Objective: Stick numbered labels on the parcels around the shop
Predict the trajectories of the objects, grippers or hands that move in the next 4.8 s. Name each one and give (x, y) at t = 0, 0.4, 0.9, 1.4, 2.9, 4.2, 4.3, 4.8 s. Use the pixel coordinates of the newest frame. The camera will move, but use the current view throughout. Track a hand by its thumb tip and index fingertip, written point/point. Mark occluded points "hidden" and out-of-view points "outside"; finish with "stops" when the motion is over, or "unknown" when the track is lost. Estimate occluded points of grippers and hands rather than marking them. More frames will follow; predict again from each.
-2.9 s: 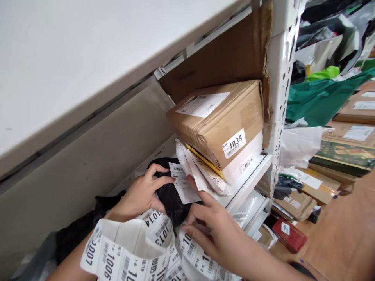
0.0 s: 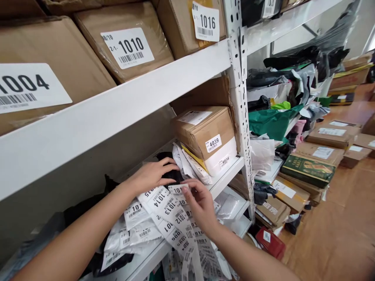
long strip of numbered labels: (176, 222) (170, 206) (167, 200) (168, 199) (184, 234) (172, 244) (173, 243) (183, 236)
small black plastic parcel: (170, 168) (168, 164) (169, 165) (170, 165) (162, 164) (177, 178) (179, 180) hidden
white plastic mailer: (180, 162) (180, 162) (180, 155) (180, 153) (176, 164) (181, 163) (180, 164) (174, 168)
left hand: (175, 180)/(179, 171) (172, 181)/(174, 167) (171, 184)/(171, 167) (170, 183)/(171, 167) (181, 185)/(177, 184) (179, 172)/(183, 163) (180, 173)/(183, 164) (173, 180)/(179, 180)
right hand: (185, 189)/(183, 189) (180, 183)/(181, 187) (181, 184)/(181, 186) (182, 183)/(182, 184) (183, 188)/(181, 191) (178, 209)/(185, 211) (179, 208)/(186, 210) (194, 189)/(195, 196)

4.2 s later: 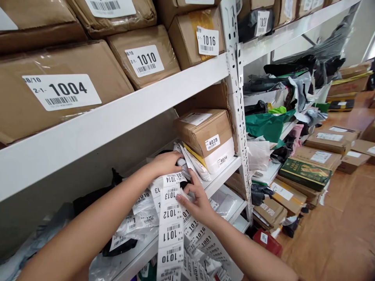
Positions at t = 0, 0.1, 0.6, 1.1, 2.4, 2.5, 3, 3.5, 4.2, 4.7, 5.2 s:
long strip of numbered labels: (173, 226) (174, 226) (183, 219) (180, 211) (190, 221) (192, 221) (199, 220) (186, 215) (189, 209) (190, 211) (194, 218)
white plastic mailer: (183, 158) (182, 160) (177, 162) (178, 158) (177, 159) (177, 159) (180, 168) (174, 152) (174, 152) hidden hidden
white plastic mailer: (191, 162) (191, 162) (188, 160) (191, 163) (191, 163) (191, 163) (192, 168) (186, 161) (183, 158) (180, 161) (181, 162)
left hand: (181, 167)/(184, 159) (181, 168)/(184, 160) (176, 173)/(180, 173) (179, 171)/(177, 175) (181, 171)/(175, 174) (181, 171)/(175, 174) (182, 172)/(188, 163) (188, 170)/(189, 173) (190, 168)/(184, 171) (188, 167)/(186, 167) (186, 168)/(184, 167)
right hand: (180, 197)/(185, 200) (180, 196)/(186, 199) (193, 181)/(195, 187) (188, 178)/(186, 180) (188, 180)/(188, 187) (189, 184)/(186, 186) (201, 194)/(200, 193) (190, 182)/(185, 181) (190, 170)/(187, 170) (192, 171)/(190, 171) (199, 183)/(204, 194)

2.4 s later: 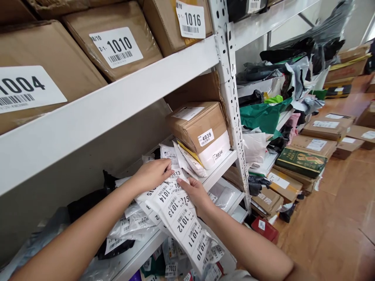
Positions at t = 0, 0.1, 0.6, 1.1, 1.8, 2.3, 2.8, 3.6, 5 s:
long strip of numbered labels: (183, 221) (184, 221) (192, 219) (179, 216) (182, 208) (184, 210) (187, 217) (202, 200) (198, 187)
white plastic mailer: (168, 158) (168, 157) (173, 166) (165, 150) (165, 150) hidden hidden hidden hidden
white plastic mailer: (184, 161) (184, 161) (185, 165) (178, 159) (176, 155) (173, 158) (174, 159) (177, 153) (171, 151)
white mailer with yellow marking: (195, 165) (195, 165) (195, 165) (195, 165) (195, 165) (195, 165) (195, 165) (194, 164) (188, 150)
left hand: (173, 170)/(167, 173) (173, 170)/(167, 173) (174, 170)/(180, 160) (180, 168)/(182, 172) (182, 166)/(177, 169) (180, 164)/(180, 165) (179, 166)/(177, 165) (186, 168)/(189, 170) (193, 162)/(192, 163)
right hand: (179, 179)/(181, 185) (180, 183)/(179, 185) (193, 192)/(193, 191) (182, 181)/(177, 180) (182, 168)/(180, 168) (185, 168)/(183, 169) (191, 181)/(197, 192) (206, 181)/(203, 182) (201, 164)/(197, 165)

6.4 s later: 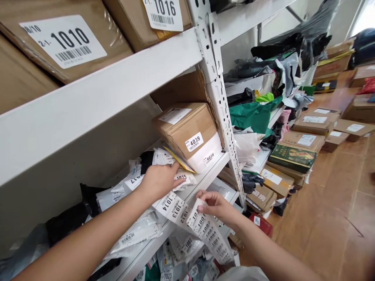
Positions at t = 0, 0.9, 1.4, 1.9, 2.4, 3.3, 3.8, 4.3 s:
long strip of numbered labels: (199, 222) (195, 200) (191, 195) (191, 194) (196, 199) (261, 230) (273, 272) outside
white mailer with yellow marking: (176, 170) (170, 161) (169, 158) (168, 159) (168, 160) (178, 167) stops
left hand: (184, 179)/(175, 170) (175, 172)/(181, 173) (183, 168)/(178, 171) stops
right hand: (199, 207)/(201, 207) (194, 174)/(191, 177) (188, 166)/(194, 175) (191, 167)/(195, 177) (193, 174)/(202, 183) (310, 172)/(310, 167) unknown

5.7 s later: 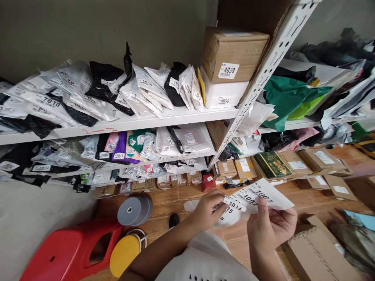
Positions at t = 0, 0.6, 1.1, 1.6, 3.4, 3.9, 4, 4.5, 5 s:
long strip of numbered labels: (249, 201) (265, 212) (258, 252) outside hidden hidden hidden hidden hidden
left hand: (229, 205)/(225, 211) (249, 221)/(244, 220) (237, 262)/(233, 266) outside unknown
right hand: (259, 199)/(276, 204) (279, 208)/(287, 212) (270, 244)/(273, 241) outside unknown

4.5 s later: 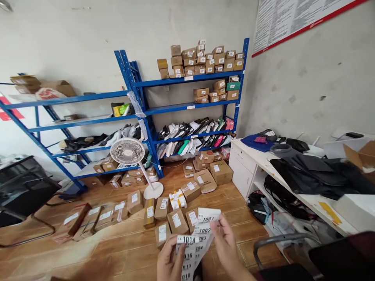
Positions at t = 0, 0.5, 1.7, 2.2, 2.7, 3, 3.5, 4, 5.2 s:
long strip of numbered labels: (199, 238) (215, 138) (212, 118) (204, 130) (208, 143) (207, 145) (205, 147) (204, 147) (203, 150)
flat white poly bag parcel: hidden hidden hidden hidden (207, 134) (208, 136) (208, 136) (204, 138) (201, 143)
left hand: (185, 242)/(185, 239) (207, 139)/(209, 134) (211, 118)/(211, 118) (201, 129)/(202, 130) unknown
right hand: (210, 220)/(206, 216) (221, 135)/(224, 137) (213, 115)/(215, 116) (205, 129)/(205, 131) (208, 143)/(208, 144) (207, 144)/(207, 145) (205, 147)/(205, 147) (205, 146)/(204, 148) (203, 150)/(202, 151)

